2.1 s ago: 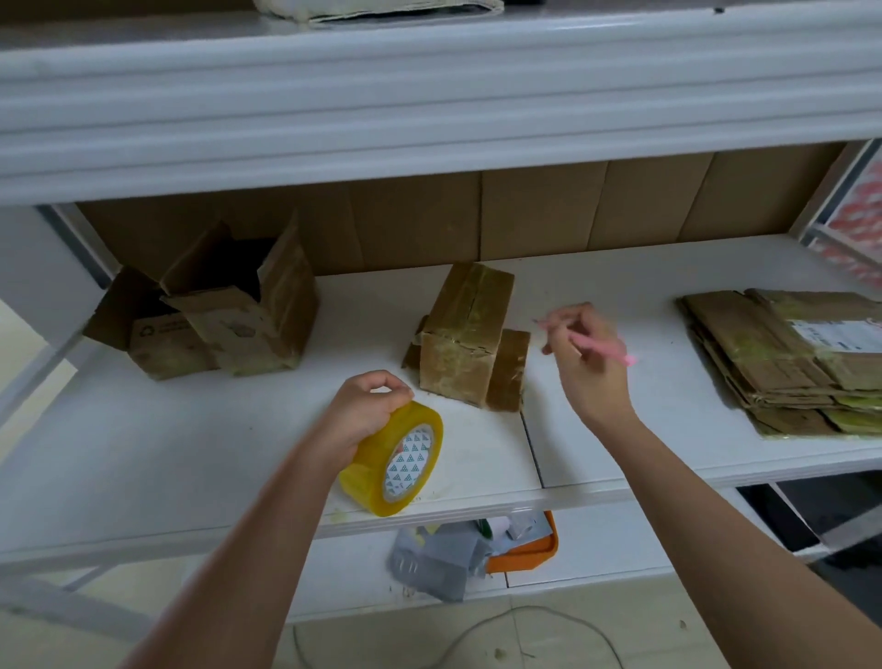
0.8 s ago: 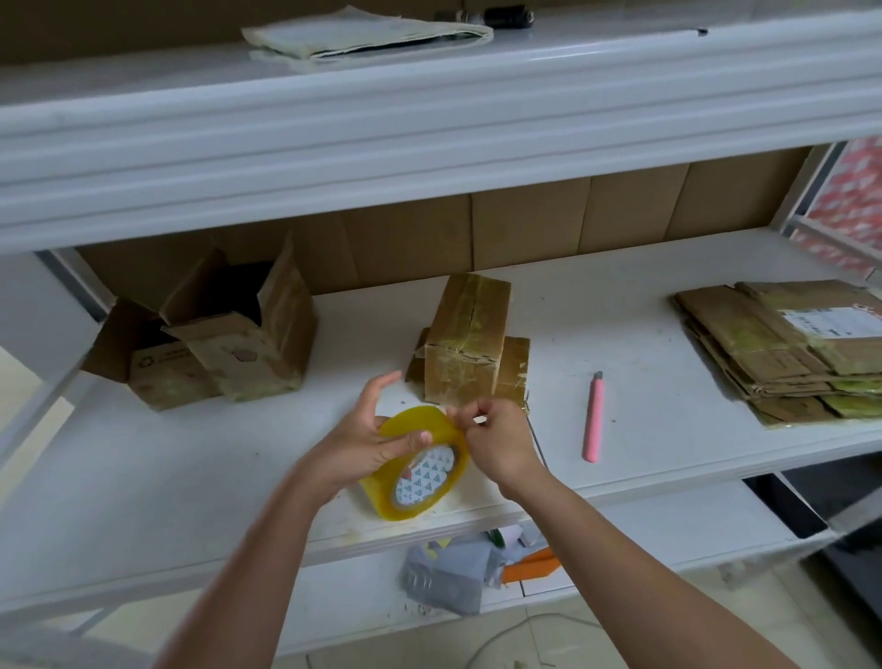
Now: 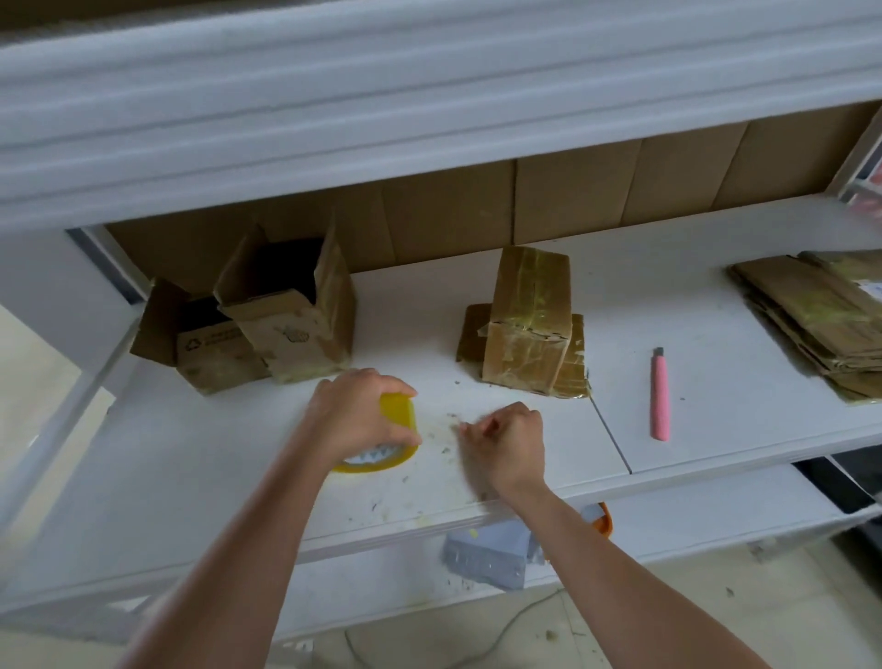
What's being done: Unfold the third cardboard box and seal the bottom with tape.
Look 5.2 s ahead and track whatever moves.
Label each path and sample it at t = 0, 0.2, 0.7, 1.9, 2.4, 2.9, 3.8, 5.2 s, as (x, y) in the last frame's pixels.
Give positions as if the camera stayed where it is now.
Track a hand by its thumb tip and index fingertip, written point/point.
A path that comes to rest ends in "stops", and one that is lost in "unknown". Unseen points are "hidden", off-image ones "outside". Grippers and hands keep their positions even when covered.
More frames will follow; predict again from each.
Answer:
small taped cardboard box: (528, 321) (528, 321) (528, 321) (565, 328) (565, 331) (564, 332) (563, 331) (584, 333)
left hand: (426, 432)/(411, 383) (441, 413)/(424, 381) (473, 365)/(479, 304) (590, 365)/(600, 318) (585, 366)/(593, 329) (582, 377)/(604, 328) (588, 366)/(587, 331) (611, 369)/(599, 335)
right hand: (462, 426)/(477, 452) (459, 431)/(493, 425) (577, 391)/(595, 341) (634, 362)/(623, 329) (649, 339)/(632, 344) (637, 352)/(628, 355) (610, 365)/(607, 328) (628, 360)/(625, 336)

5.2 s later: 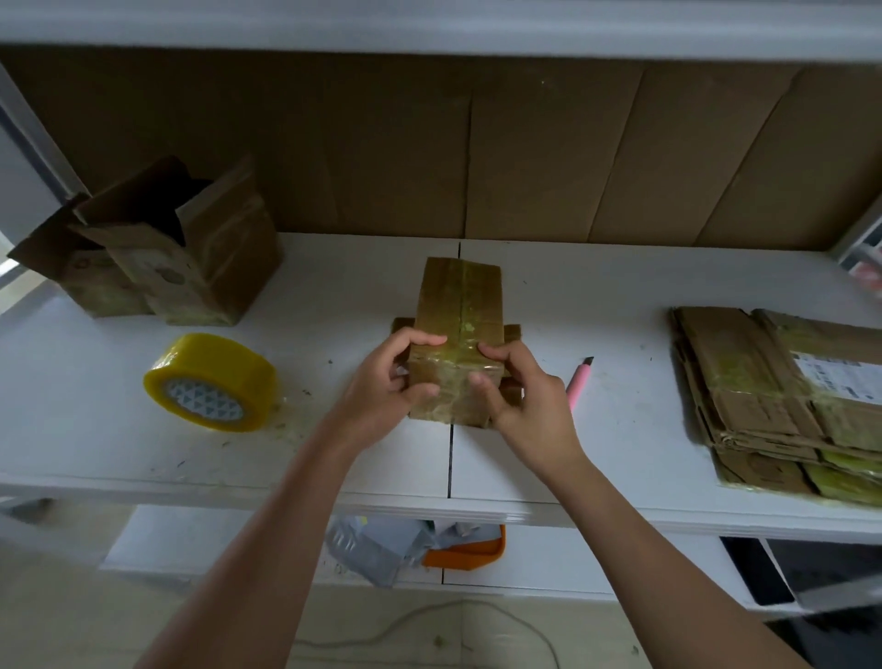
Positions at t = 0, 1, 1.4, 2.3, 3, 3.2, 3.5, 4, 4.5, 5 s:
yellow tape roll: (211, 382) (169, 387) (161, 386) (119, 377) (287, 331) (327, 334) (342, 343) (351, 349) (354, 353) (367, 380)
left hand: (451, 381)/(446, 341) (261, 352)/(261, 327) (245, 359)/(244, 350) (206, 379)/(213, 330) (350, 329)/(359, 271) (388, 328)/(386, 278) (395, 348)/(398, 295) (392, 358)/(397, 307) (392, 365)/(396, 318) (409, 384)/(411, 334)
right hand: (466, 376)/(481, 350) (321, 408)/(309, 387) (301, 401)/(287, 395) (318, 365)/(305, 369) (471, 316)/(477, 346) (507, 319)/(510, 347) (533, 324)/(534, 349) (519, 337)/(520, 353) (507, 340)/(512, 349) (505, 343)/(518, 358)

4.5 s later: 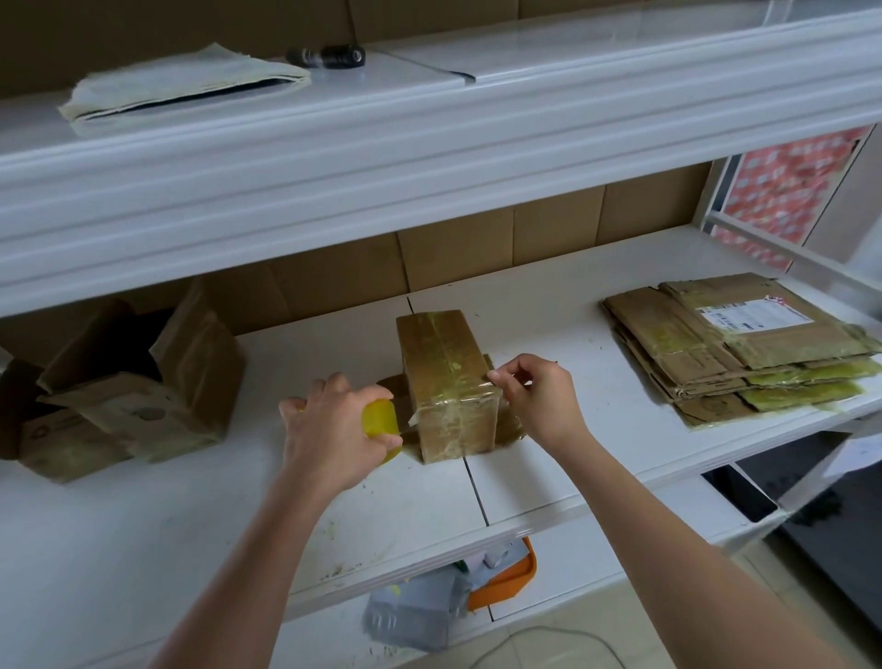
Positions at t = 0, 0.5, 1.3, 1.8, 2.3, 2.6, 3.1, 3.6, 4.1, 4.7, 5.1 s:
yellow tape roll: (376, 426) (391, 445) (388, 447) (357, 451) (359, 479) (351, 498) (346, 494) (346, 491) (345, 490) (339, 490) (335, 492)
small taped cardboard box: (448, 385) (448, 385) (443, 387) (437, 380) (427, 379) (423, 382) (435, 380) (435, 380) (435, 380) (431, 377) (425, 373)
pink utility knife: (549, 402) (549, 402) (549, 402) (549, 402) (549, 402) (549, 402) (549, 402) (572, 410) (443, 424) (448, 451) (472, 417)
left hand: (402, 425)/(391, 383) (420, 437)/(405, 393) (416, 435)/(400, 389) (378, 402)/(376, 388) (391, 405)/(368, 438) (385, 418)/(373, 433) (373, 413)/(374, 421) (376, 417)/(373, 431) (381, 409)/(382, 433) (375, 409)/(376, 431) (362, 409)/(362, 426)
right hand: (490, 371)/(498, 378) (489, 374)/(504, 383) (500, 368)/(481, 373) (419, 401)/(427, 393) (424, 397)/(445, 399) (417, 396)/(447, 390) (537, 365)/(527, 356) (576, 408)/(571, 394) (413, 404)/(415, 399) (424, 444)/(422, 452) (431, 414)/(431, 426)

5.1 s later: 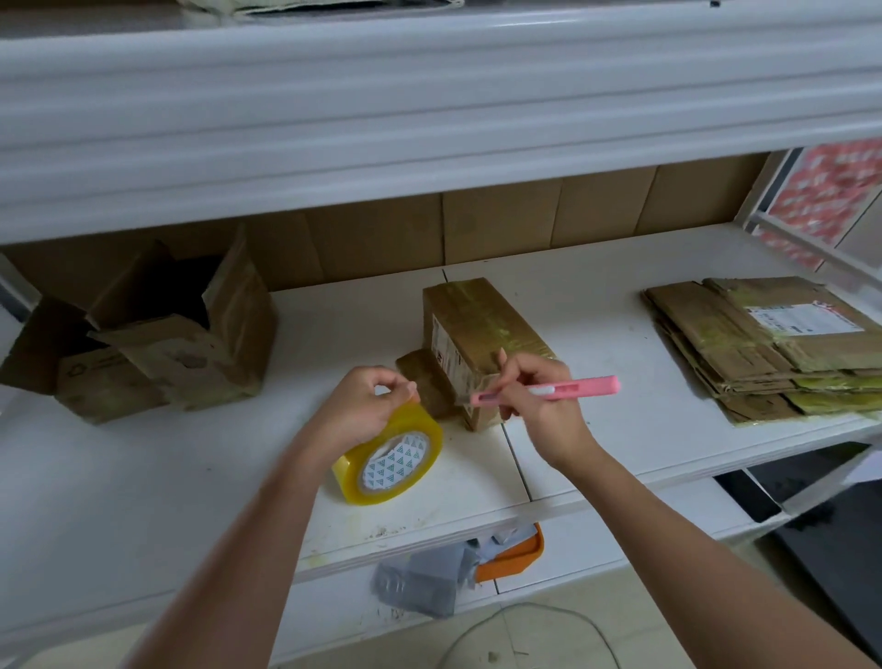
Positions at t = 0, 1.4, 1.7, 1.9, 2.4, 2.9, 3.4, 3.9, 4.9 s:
yellow tape roll: (389, 455) (368, 464) (279, 485) (286, 488) (304, 483) (303, 468) stops
pink utility knife: (546, 392) (607, 425) stops
left hand: (414, 376)/(415, 393) (372, 448)/(350, 377) (310, 464)/(304, 422) (336, 458)/(318, 419) (350, 418)/(354, 412) (442, 361)/(447, 380) (459, 370)/(474, 392) (467, 377)/(470, 389) (502, 381)/(504, 358)
right hand: (496, 385)/(499, 397) (427, 414)/(424, 440) (348, 441)/(365, 464) (363, 436)/(383, 464) (392, 459)/(417, 434) (565, 348)/(561, 329) (549, 354)/(529, 340) (548, 366)/(534, 340) (532, 371)/(528, 346)

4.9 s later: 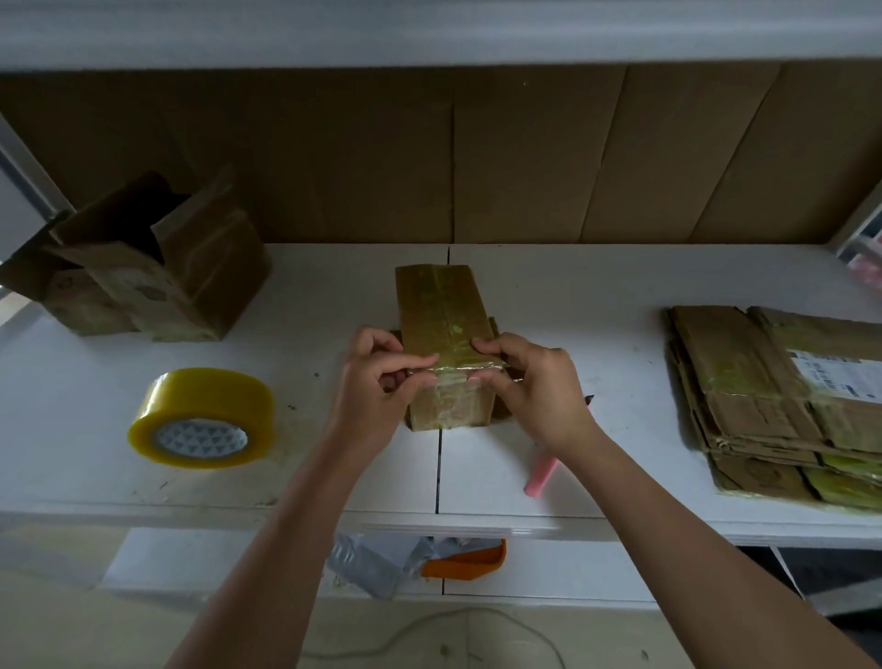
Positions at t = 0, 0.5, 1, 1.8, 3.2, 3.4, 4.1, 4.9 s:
small taped cardboard box: (445, 345) (446, 345) (450, 343) (444, 345) (443, 348) (419, 375) (433, 376) (433, 356)
left hand: (433, 374)/(434, 349) (446, 380)/(436, 367) (396, 389)/(439, 366) (435, 377)/(440, 351) (420, 345)/(423, 363) (382, 324)/(345, 290) (364, 339)/(367, 320) (401, 376)/(405, 351)
right hand: (471, 371)/(476, 342) (459, 380)/(473, 343) (527, 383)/(481, 355) (481, 371)/(477, 343) (486, 363)/(479, 349) (525, 341)/(488, 312) (464, 352)/(462, 332) (454, 388)/(455, 369)

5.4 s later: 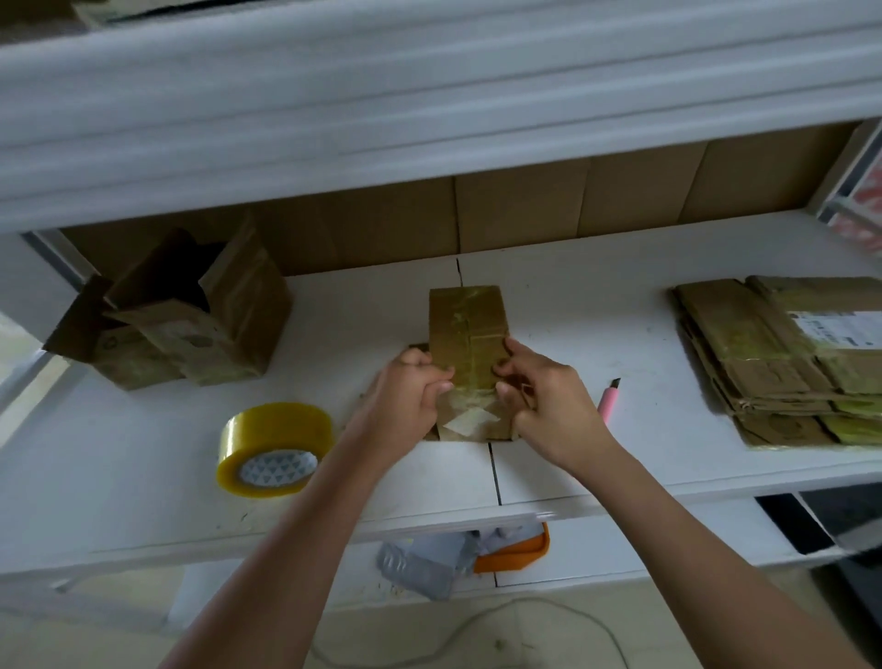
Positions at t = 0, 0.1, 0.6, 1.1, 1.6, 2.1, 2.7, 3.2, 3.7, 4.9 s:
yellow tape roll: (274, 450) (274, 450) (285, 457) (264, 459) (261, 449) (335, 430) (381, 392) (395, 400) (408, 407) (373, 428)
left hand: (439, 378)/(449, 368) (426, 367)/(440, 357) (316, 398)/(280, 430) (281, 401)/(260, 430) (263, 402)/(250, 436) (375, 441)/(375, 376) (409, 417)/(410, 363) (417, 419)/(416, 373) (431, 422)/(426, 385) (397, 385)/(390, 391)
right hand: (504, 386)/(497, 372) (502, 393)/(497, 361) (379, 433)/(352, 410) (353, 432)/(354, 439) (360, 385)/(356, 387) (502, 366)/(500, 382) (533, 362)/(528, 371) (531, 372)/(526, 382) (518, 375)/(531, 373) (444, 389)/(441, 369)

